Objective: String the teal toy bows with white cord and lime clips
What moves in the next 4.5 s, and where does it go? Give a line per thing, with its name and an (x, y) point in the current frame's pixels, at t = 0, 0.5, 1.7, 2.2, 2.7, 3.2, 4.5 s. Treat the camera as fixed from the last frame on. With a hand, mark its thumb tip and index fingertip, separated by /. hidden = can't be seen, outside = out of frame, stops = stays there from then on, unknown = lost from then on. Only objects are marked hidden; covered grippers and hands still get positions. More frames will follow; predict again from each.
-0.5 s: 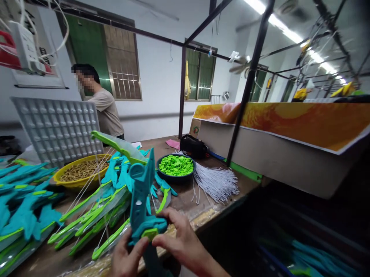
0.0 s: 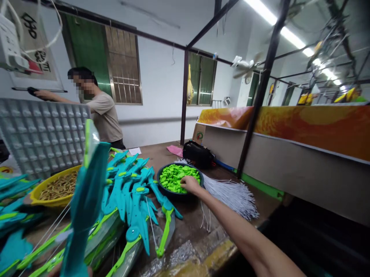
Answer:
right hand: (177, 181)/(178, 179) (177, 178)/(177, 178) outside outside outside outside outside

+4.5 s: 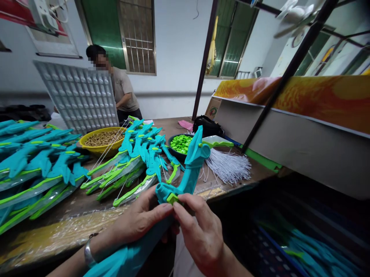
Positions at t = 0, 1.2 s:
small lime clip: (172, 199) (169, 211)
left hand: (175, 204)/(175, 205) (170, 212)/(173, 202)
right hand: (183, 215)/(173, 205) (185, 216)/(192, 180)

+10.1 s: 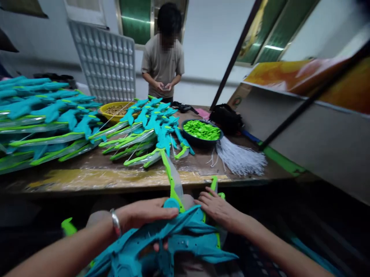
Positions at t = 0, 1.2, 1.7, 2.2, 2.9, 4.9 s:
teal toy bow with lime limbs: (128, 258) (183, 198) (190, 222) (183, 216) (180, 232) outside
white cord: hidden hidden (203, 194) (196, 197) (199, 192) hidden
left hand: (180, 212)/(188, 220) (193, 184)/(195, 188) (210, 214)/(206, 216) (193, 199)/(199, 205) (194, 201)/(196, 208) unknown

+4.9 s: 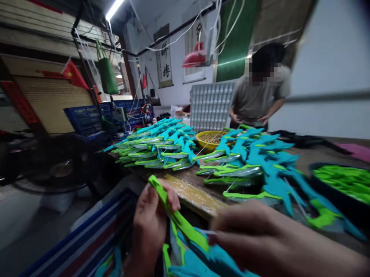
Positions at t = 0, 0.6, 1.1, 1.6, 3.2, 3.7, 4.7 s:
teal toy bow with lime limbs: (202, 250) (190, 226) hidden hidden hidden (234, 249) (236, 257)
white cord: hidden (186, 213) (192, 223) (197, 218) (221, 213) (235, 226) (239, 252)
left hand: (157, 187)/(167, 192) (176, 204)/(191, 217) unknown

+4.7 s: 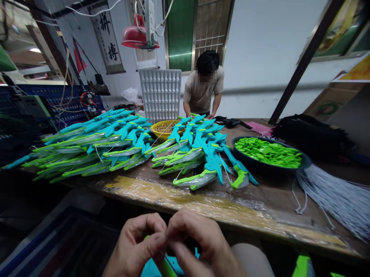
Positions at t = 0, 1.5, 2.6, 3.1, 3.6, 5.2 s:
teal toy bow with lime limbs: (165, 266) outside hidden (180, 255) outside (166, 161)
white cord: (168, 258) (164, 266) (172, 250) (182, 229) (214, 260) (156, 143)
left hand: (166, 232)/(162, 245) (167, 233)/(163, 246) (168, 238)/(160, 257) (179, 208)/(170, 221) unknown
right hand: (172, 239)/(171, 246) (174, 236)/(175, 249) (181, 257)/(183, 256) (189, 231)/(191, 237) outside (241, 147)/(243, 144)

